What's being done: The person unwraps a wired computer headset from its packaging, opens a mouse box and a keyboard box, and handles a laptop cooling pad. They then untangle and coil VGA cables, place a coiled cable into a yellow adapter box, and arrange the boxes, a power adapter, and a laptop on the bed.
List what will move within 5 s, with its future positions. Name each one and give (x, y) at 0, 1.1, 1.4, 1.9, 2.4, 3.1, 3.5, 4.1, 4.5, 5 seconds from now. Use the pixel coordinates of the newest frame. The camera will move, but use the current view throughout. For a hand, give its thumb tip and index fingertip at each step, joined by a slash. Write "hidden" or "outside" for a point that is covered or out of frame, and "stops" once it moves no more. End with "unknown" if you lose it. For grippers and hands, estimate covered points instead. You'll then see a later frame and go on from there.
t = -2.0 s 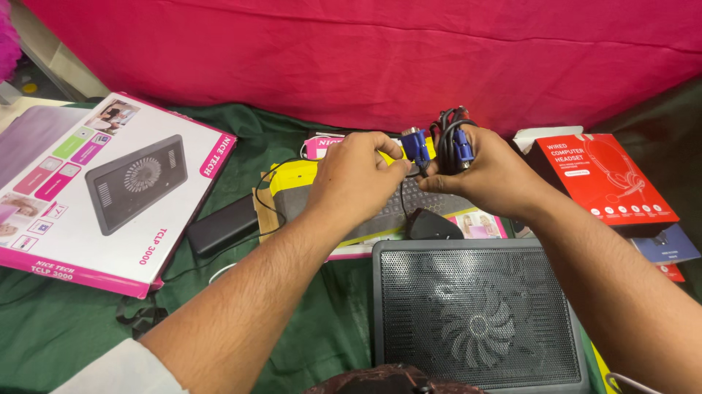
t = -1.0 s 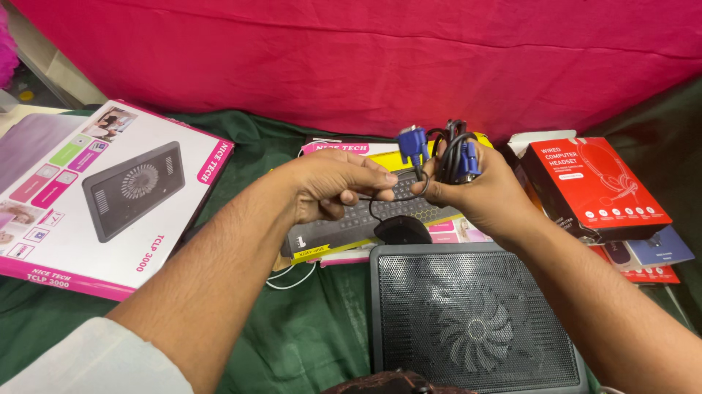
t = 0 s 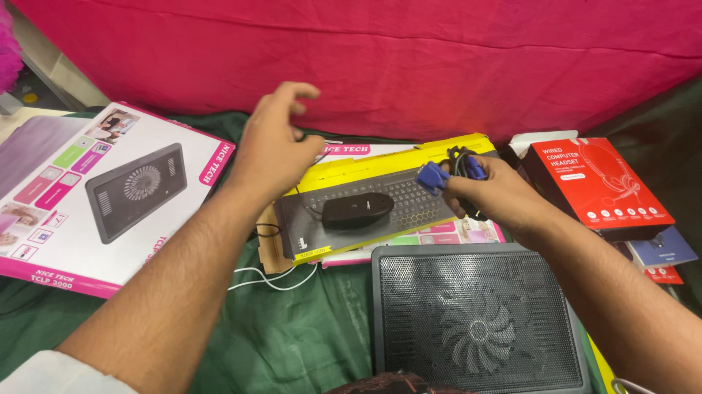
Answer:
coiled black VGA cable with blue plugs: (461, 178) (405, 208) (387, 200) (387, 200) (386, 200) (323, 123) (325, 110) (324, 101) (323, 95) (197, 22)
small yellow and white Awei box: (602, 367) (602, 367) (602, 367) (625, 373) (672, 357) (400, 167) (400, 173) (407, 177) (401, 173) (381, 189)
red wired headset box: (598, 184) (598, 184) (610, 191) (606, 196) stops
left hand: (316, 147)/(310, 97) (415, 196)/(404, 186) (391, 188)/(381, 181) (392, 190)/(382, 184) (390, 190)/(380, 187) (323, 99)/(313, 111) (318, 86)/(309, 111) (312, 78)/(319, 90) (310, 71)/(312, 89) outside/(184, 21)
right hand: (443, 191)/(446, 193) (469, 155)/(459, 181) (605, 249)/(607, 255) (580, 321)/(608, 304) (638, 275)/(646, 275) (422, 201)/(413, 174) (428, 182)/(403, 176) (390, 162)/(415, 126) (400, 144)/(414, 161) (364, 171)/(375, 161)

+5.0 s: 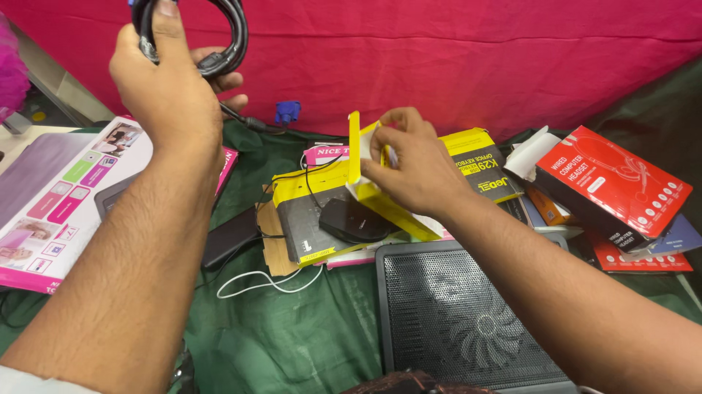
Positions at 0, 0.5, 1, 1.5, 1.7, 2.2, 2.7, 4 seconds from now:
coiled black VGA cable with blue plugs: (195, 33) (268, 89) (366, 190) (387, 223) (391, 228) (411, 254) (412, 215) (373, 217)
small yellow and white Awei box: (384, 188) (457, 198) (457, 198) (457, 198) (457, 198) (457, 198) (480, 187) (432, 211)
left hand: (166, 3)/(183, 33) (245, 78)/(260, 96) (345, 170)/(358, 182) (384, 206)/(387, 221) (387, 215)/(393, 234) (422, 177)/(399, 136) (412, 166)/(400, 169) (381, 189)/(374, 162)
right hand: (367, 172)/(377, 161) (391, 155)/(377, 171) (384, 142)/(376, 159) (378, 213)/(380, 186) (384, 222)/(389, 191) (378, 218)/(399, 143) (392, 206)/(412, 143) (460, 255)/(408, 174)

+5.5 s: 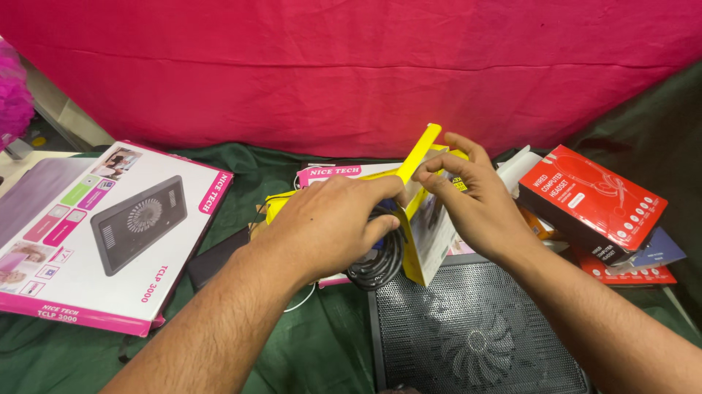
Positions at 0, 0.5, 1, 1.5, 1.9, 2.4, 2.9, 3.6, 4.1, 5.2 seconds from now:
coiled black VGA cable with blue plugs: (375, 257) (383, 253) (384, 251) (374, 249) (370, 251) (371, 229) (356, 197) (401, 151) (389, 150) (393, 148)
small yellow and white Awei box: (426, 213) (424, 169) (417, 179) (413, 182) (414, 183) (405, 177) (399, 206) (390, 219) (388, 221) (392, 228)
left hand: (393, 228)/(399, 204) (399, 226)/(403, 206) (400, 228)/(400, 184) (388, 224)/(396, 185) (387, 223)/(401, 188) (382, 191)/(376, 151) (343, 163)/(370, 165) (393, 115)/(393, 89) (389, 121)/(397, 95) (406, 136)/(387, 114)
right hand: (426, 182)/(425, 165) (410, 185)/(438, 129) (418, 183)/(429, 145) (396, 190)/(435, 141) (393, 197)/(439, 140) (392, 195)/(425, 126) (376, 190)/(431, 126) (363, 204)/(415, 133) (353, 204)/(421, 131) (362, 209)/(413, 140)

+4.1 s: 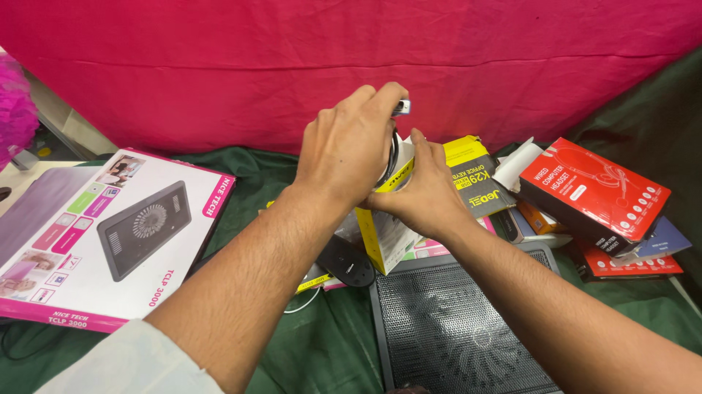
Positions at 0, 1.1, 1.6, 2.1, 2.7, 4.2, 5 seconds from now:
coiled black VGA cable with blue plugs: (391, 148) (394, 146) (366, 214) (363, 220) (343, 173) (375, 184) (357, 219)
small yellow and white Awei box: (392, 219) (395, 226) (449, 322) (437, 336) (446, 238) (412, 239) (398, 230)
left hand: (389, 119)/(396, 93) (406, 134)/(387, 112) (360, 195)/(352, 181) (355, 198)/(349, 188) (330, 149)/(324, 142) (365, 154)/(374, 139) (394, 159)/(381, 164)
right hand: (356, 203)/(422, 128) (365, 208)/(413, 138) (425, 304)/(435, 200) (431, 381)/(408, 263) (433, 282)/(465, 170) (406, 281)/(417, 166) (387, 277)/(415, 162)

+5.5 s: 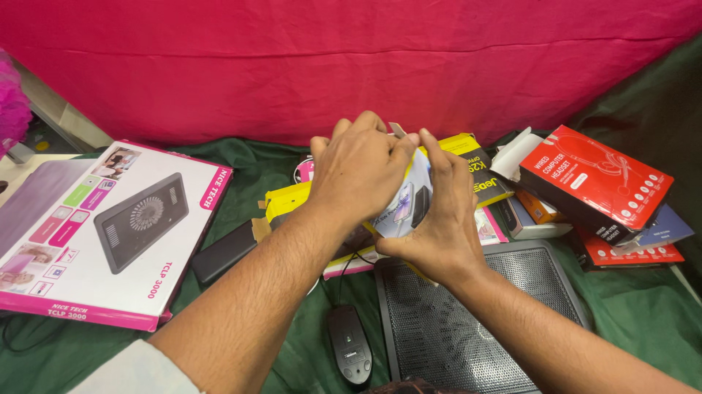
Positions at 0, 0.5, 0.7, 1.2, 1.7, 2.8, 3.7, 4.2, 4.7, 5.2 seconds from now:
coiled black VGA cable with blue plugs: (374, 175) (396, 133) hidden hidden hidden hidden hidden hidden hidden hidden
small yellow and white Awei box: (404, 208) (414, 176) (406, 177) (401, 212) (400, 225) (391, 251) (390, 225) (385, 204) (374, 194) (359, 209)
left hand: (413, 138)/(405, 152) (414, 179)/(389, 119) (405, 178)/(393, 142) (388, 157)/(339, 116) (356, 142)/(366, 155) (370, 163)/(372, 174) (349, 164)/(345, 166) (345, 174)/(314, 168) (383, 180)/(377, 180) (359, 205)/(358, 195)
right hand: (381, 239)/(432, 130) (378, 204)/(469, 116) (370, 206)/(454, 125) (408, 184)/(433, 136) (407, 171)/(430, 135) (390, 198)/(401, 161) (422, 164)/(406, 164) (402, 185)/(398, 190) (396, 186)/(380, 164) (551, 268)/(577, 262)

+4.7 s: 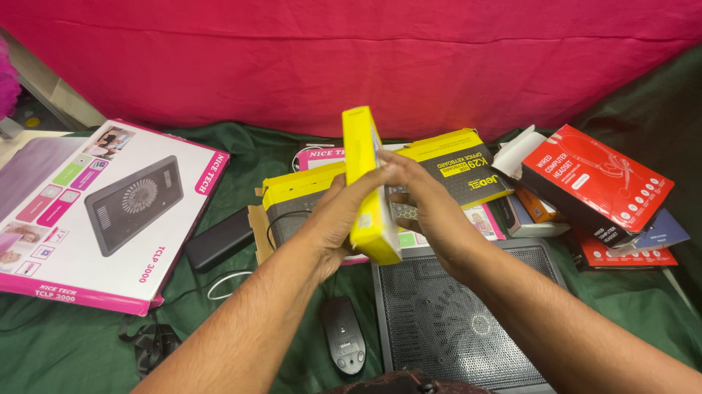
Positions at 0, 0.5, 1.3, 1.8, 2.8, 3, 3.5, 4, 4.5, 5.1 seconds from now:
small yellow and white Awei box: (371, 186) (355, 200) (409, 213) (554, 293) (644, 338) stops
red wired headset box: (596, 181) (596, 181) (596, 181) (596, 181) (585, 177) (607, 179) (623, 184) stops
black laptop cooling pad: (479, 318) (481, 318) (405, 316) stops
black rectangular power bank: (220, 239) (220, 239) (220, 239) (220, 239) (220, 239) (220, 239) (220, 239) (220, 236) (240, 259) (346, 239)
left hand: (380, 173)/(374, 173) (354, 196)/(354, 186) (394, 200)/(377, 193) (460, 247)/(434, 223) (403, 248)/(399, 230) (393, 252)/(397, 235) (302, 211)/(293, 199) (216, 234)/(197, 212) (251, 280)/(226, 245) (351, 276)/(332, 230)
right hand: (392, 179)/(377, 156) (540, 266)/(564, 261) (484, 237)/(483, 229) (566, 256)/(570, 277) (562, 212)/(593, 143) (547, 189)/(571, 148) (538, 187)/(567, 146) (462, 229)/(471, 197) (457, 234)/(462, 202) (402, 223)/(402, 213)

